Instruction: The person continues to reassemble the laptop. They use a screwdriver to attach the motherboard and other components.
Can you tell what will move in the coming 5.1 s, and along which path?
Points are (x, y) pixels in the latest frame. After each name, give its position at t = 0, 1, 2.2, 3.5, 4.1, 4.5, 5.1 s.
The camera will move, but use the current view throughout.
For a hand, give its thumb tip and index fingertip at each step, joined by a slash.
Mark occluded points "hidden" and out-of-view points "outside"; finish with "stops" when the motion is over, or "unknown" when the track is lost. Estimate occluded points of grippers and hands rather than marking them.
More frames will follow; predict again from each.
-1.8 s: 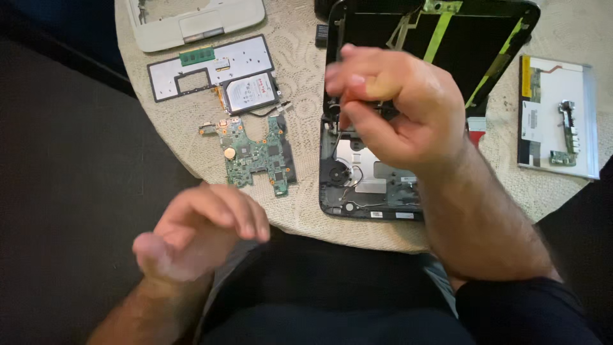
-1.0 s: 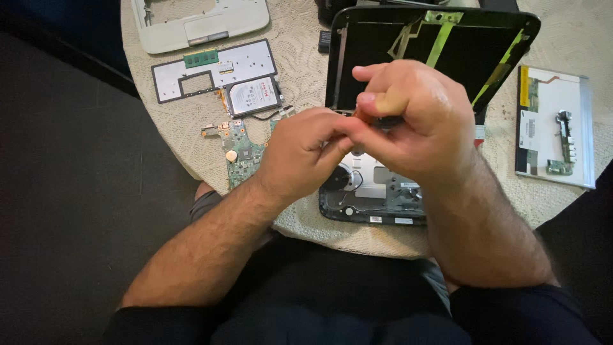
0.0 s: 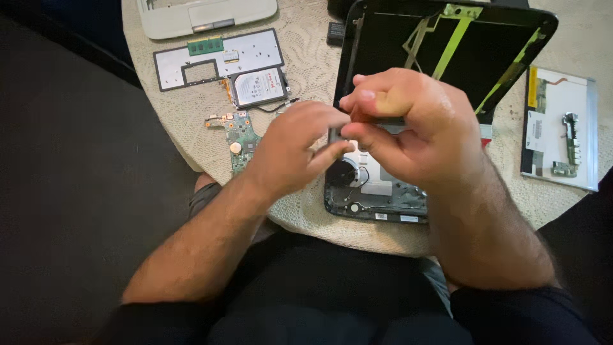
orange-handled screwdriver: (359, 118) (363, 127) hidden (355, 128) (355, 131) (353, 133) (351, 125)
left hand: (357, 146)/(355, 129) (333, 181)/(328, 169) (331, 180)/(328, 156) (331, 186)/(336, 150) (332, 188)/(336, 150) (331, 187)/(336, 150) (331, 188)/(332, 154)
right hand: (345, 127)/(358, 107) (344, 122)/(381, 129) unknown

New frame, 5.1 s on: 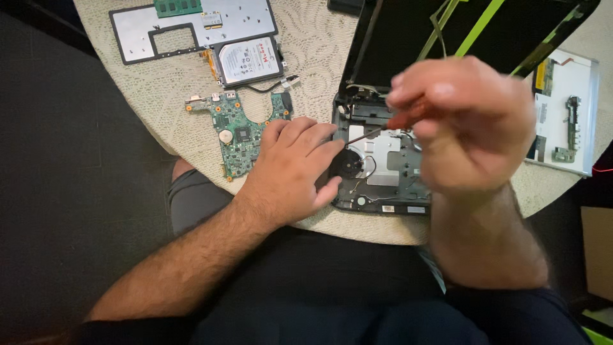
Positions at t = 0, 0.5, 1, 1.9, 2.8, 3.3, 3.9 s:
orange-handled screwdriver: (388, 127) (361, 129) (364, 119) (377, 121) (367, 135) outside (517, 167)
left hand: (337, 182)/(340, 146) (337, 181)/(329, 160) (338, 183)/(328, 162) (338, 182)/(329, 163) (338, 181)/(329, 165) (349, 219)/(338, 192) (351, 208)/(331, 197)
right hand: (423, 125)/(434, 95) (448, 75)/(415, 96) (458, 46)/(430, 74) (398, 102)/(408, 78) (383, 125)/(378, 111) outside (488, 208)/(488, 206)

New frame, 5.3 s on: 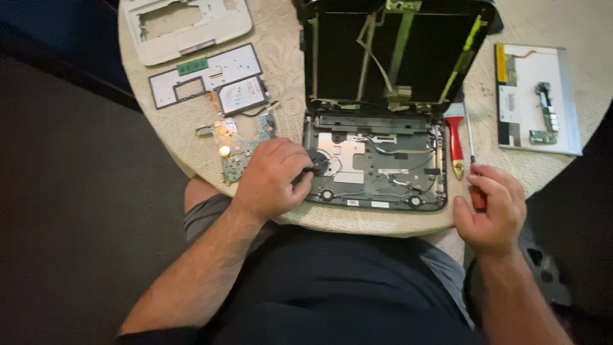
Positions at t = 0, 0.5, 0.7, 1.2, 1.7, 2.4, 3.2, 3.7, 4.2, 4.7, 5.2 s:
green motherboard: (241, 147) (241, 147) (241, 147) (249, 153) (246, 153) (249, 160) (297, 173) (321, 156) (274, 136) (289, 150) (334, 195)
left hand: (309, 173)/(310, 167) (294, 177)/(291, 157) (259, 193)/(259, 140) (254, 178)/(254, 138) (246, 172)/(242, 138) (252, 181)/(243, 136) (298, 193)/(295, 149) (319, 171)/(312, 133) (282, 147)/(265, 114) (293, 164)/(280, 125) (327, 246)/(322, 182)
right hand: (461, 194)/(472, 179) (462, 196)/(478, 179) (477, 191)/(491, 176) (374, 189)/(365, 153) (375, 185)/(364, 157) (377, 170)/(372, 168) (412, 146)/(408, 130) (406, 170)/(397, 160) (377, 174)/(370, 163) (343, 217)/(345, 215) (336, 250)/(338, 209)

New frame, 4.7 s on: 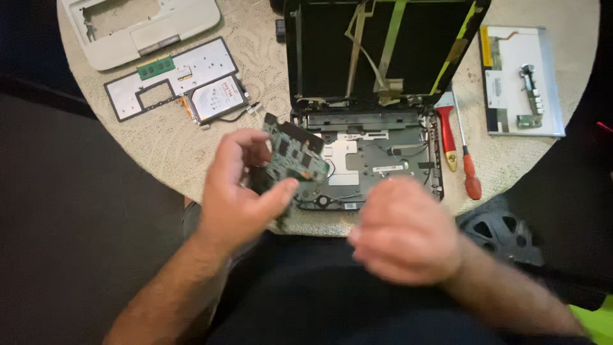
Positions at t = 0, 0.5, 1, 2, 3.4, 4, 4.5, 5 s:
green motherboard: (283, 165) (335, 207) (309, 213) (424, 256) (330, 192) (325, 180) (361, 181) (364, 230)
left hand: (290, 181)/(271, 139) (335, 266)/(323, 198) (296, 256)/(299, 226) (309, 186)/(327, 177) (290, 179)/(299, 178) (281, 179)/(293, 176) (281, 179)/(295, 177) (285, 174)/(295, 179)
right hand: (352, 239)/(355, 236) (341, 262)/(339, 219) (324, 252)/(320, 220) (409, 298)/(407, 244) (345, 225)/(329, 187) (335, 214)/(323, 174) (372, 199)/(352, 164) (369, 214)/(357, 187)

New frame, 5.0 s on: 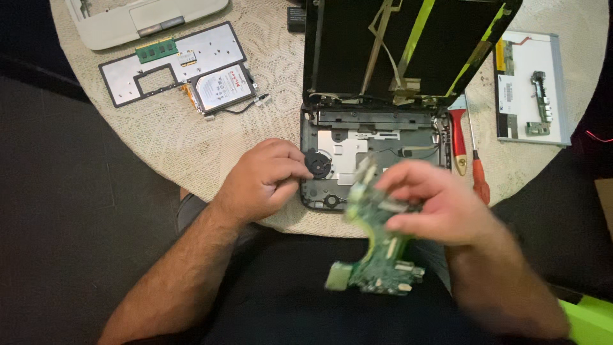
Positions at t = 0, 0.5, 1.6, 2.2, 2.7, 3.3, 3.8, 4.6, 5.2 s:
green motherboard: (381, 235) (359, 251) (360, 185) (357, 173) (351, 168) (342, 161) (342, 162) (336, 152) (335, 147)
open black laptop chassis: (378, 108) (378, 108) (378, 108) (378, 108) (378, 108) (378, 108) (363, 96) stops
left hand: (296, 172)/(306, 178) (311, 214)/(315, 180) (307, 184)/(309, 178) (303, 182)/(307, 182) (301, 192)/(302, 194) (302, 192)/(305, 193) (295, 172)/(300, 161) (291, 125)/(289, 91) (292, 125)/(286, 88)
right hand: (385, 218)/(373, 189) (363, 292)/(340, 213) (366, 231)/(346, 162) (369, 218)/(344, 155) (363, 209)/(333, 151) (353, 200)/(334, 154) (352, 196)/(329, 157) (347, 188)/(330, 172) (345, 182)/(331, 169)

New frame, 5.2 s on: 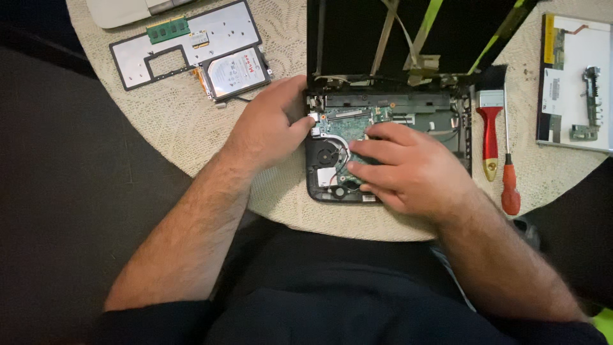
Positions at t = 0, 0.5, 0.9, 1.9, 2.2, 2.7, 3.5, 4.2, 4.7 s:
left hand: (309, 119)/(305, 78) (311, 122)/(307, 85) (311, 123)/(304, 94) (307, 106)/(298, 109) (308, 107)/(300, 114) (308, 104)/(296, 119) (303, 111)/(297, 123) (304, 112)/(296, 109) (303, 129)/(301, 110)
right hand: (363, 184)/(348, 170) (354, 195)/(341, 175) (369, 173)/(376, 164) stops

